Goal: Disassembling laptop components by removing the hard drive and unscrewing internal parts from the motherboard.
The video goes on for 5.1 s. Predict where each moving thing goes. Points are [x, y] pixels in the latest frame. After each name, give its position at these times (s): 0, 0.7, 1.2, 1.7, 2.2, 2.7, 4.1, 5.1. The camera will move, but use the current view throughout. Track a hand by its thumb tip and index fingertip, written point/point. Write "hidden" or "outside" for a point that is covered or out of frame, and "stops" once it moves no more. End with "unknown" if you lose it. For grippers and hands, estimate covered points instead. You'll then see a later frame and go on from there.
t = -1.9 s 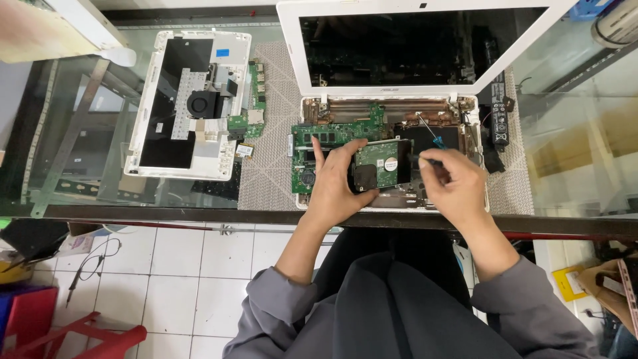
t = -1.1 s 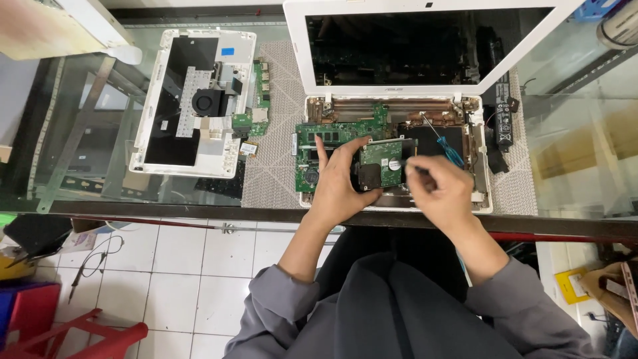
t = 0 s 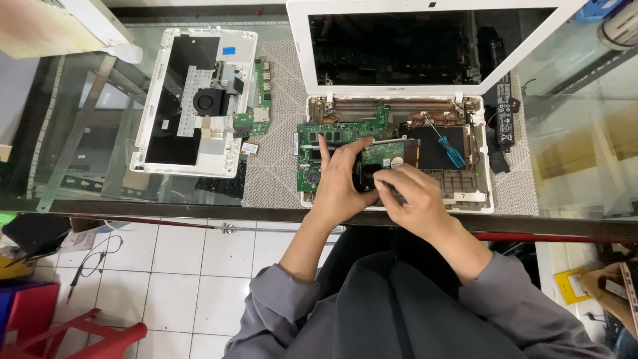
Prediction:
black-handled screwdriver: [392, 189] [401, 183] [392, 191] [395, 184] [389, 188] [390, 189] [435, 159] hidden
right hand: [376, 178]/[371, 177] [384, 176]/[378, 177] [376, 183]/[370, 183] [378, 176]/[377, 176] [370, 180]/[369, 179] [372, 180]/[371, 179] [453, 163]/[434, 148] [450, 145]/[449, 130]

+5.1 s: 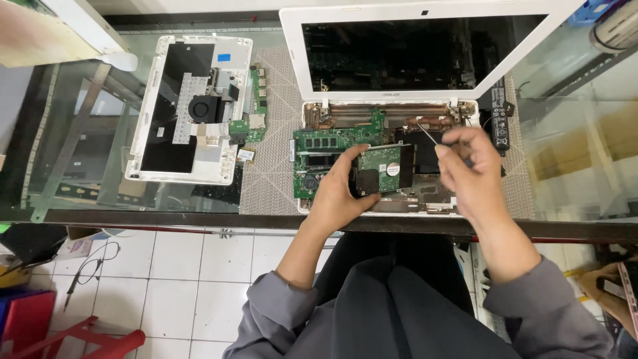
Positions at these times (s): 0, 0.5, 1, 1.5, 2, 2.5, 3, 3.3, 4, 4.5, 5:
blue-handled screwdriver: [440, 146] [425, 165] [420, 163] [422, 161] [417, 165] [417, 165] [416, 166] [413, 165] [431, 177] [399, 191] [401, 191]
right hand: [444, 150]/[443, 135] [417, 165]/[419, 158] [416, 162]/[415, 159] [412, 159]/[421, 151] [408, 163]/[414, 160] [414, 168]/[412, 163] [409, 165]/[412, 160] [407, 167]/[409, 161] [413, 170]/[418, 169] [388, 184]/[387, 184] [387, 183]/[389, 183]

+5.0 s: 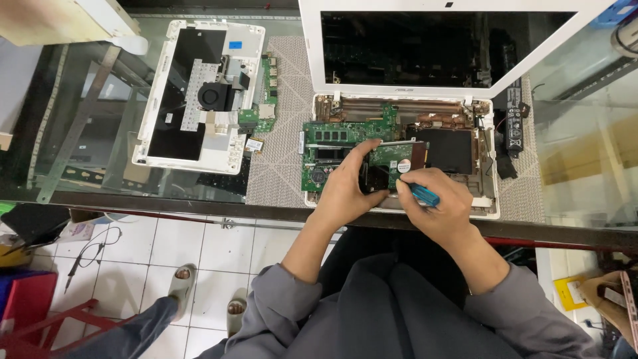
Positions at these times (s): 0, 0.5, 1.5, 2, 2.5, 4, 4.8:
hard drive with green circuit board in metal bracket: [395, 166] [395, 166] [394, 166] [394, 166] [395, 166] [416, 161] [413, 172]
blue-handled screwdriver: [414, 187] [409, 188] [411, 183] [409, 185] [469, 163] [478, 160] [466, 158]
left hand: [386, 195]/[378, 139] [386, 194]/[377, 139] [387, 193]/[377, 137] [387, 193]/[379, 136] [386, 194]/[379, 139] [394, 174]/[379, 156] [361, 155]/[356, 131]
right hand: [399, 179]/[400, 178] [396, 181]/[399, 180] [396, 174]/[403, 173] [391, 176]/[396, 173] [452, 151]/[447, 142] [454, 160]/[464, 163] [442, 158]/[454, 157]

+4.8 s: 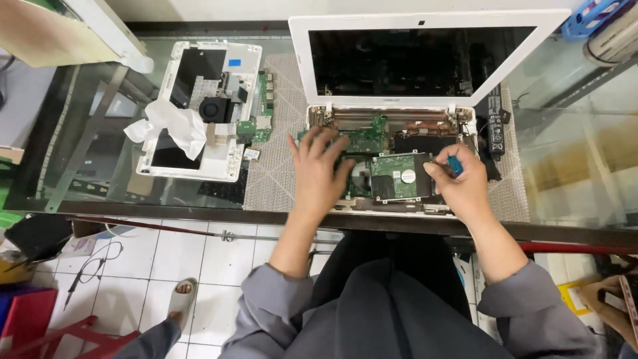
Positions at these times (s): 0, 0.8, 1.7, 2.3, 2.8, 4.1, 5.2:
hard drive with green circuit board in metal bracket: [403, 177] [400, 176] [397, 181] [398, 180] [401, 180] [379, 153] [386, 161]
blue-handled screwdriver: [453, 162] [451, 164] [419, 160] [458, 143] [442, 157] [449, 144] [439, 160]
left hand: [353, 161]/[347, 139] [367, 162]/[352, 128] [361, 163]/[354, 133] [362, 179]/[350, 164] [406, 216]/[393, 158] [376, 168]/[340, 132] [349, 161]/[361, 156]
right hand: [430, 163]/[441, 162] [426, 167]/[437, 164] [410, 204]/[414, 174] [450, 163]/[445, 154] [440, 164]/[433, 154] [458, 154]/[443, 148] [424, 170]/[432, 146]

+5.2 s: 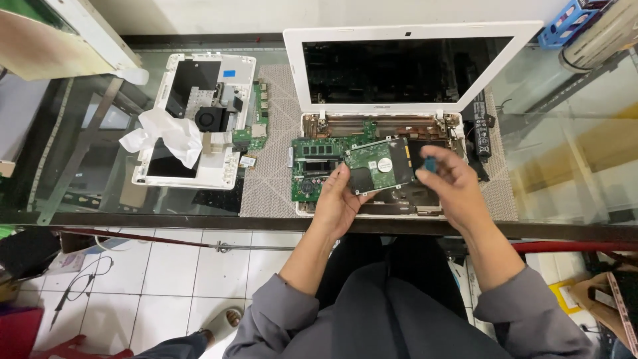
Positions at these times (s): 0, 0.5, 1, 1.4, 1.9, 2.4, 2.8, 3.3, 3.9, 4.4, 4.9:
blue-handled screwdriver: [430, 164] [505, 180] [435, 195] [456, 185] [408, 193] [411, 185] [404, 183] stops
left hand: [344, 167]/[354, 162] [346, 168]/[353, 169] [346, 168]/[357, 162] [345, 169]/[356, 162] [351, 171]/[361, 163] [354, 174]/[363, 165] [357, 173]/[367, 164] [358, 175]/[366, 165] stops
right hand: [416, 173]/[423, 151] [484, 177]/[503, 170] [435, 194]/[438, 193] [458, 183]/[462, 184] [402, 195]/[407, 191] [409, 187]/[416, 185] [400, 186]/[407, 182] [395, 185]/[401, 182] [394, 192]/[404, 182] stops

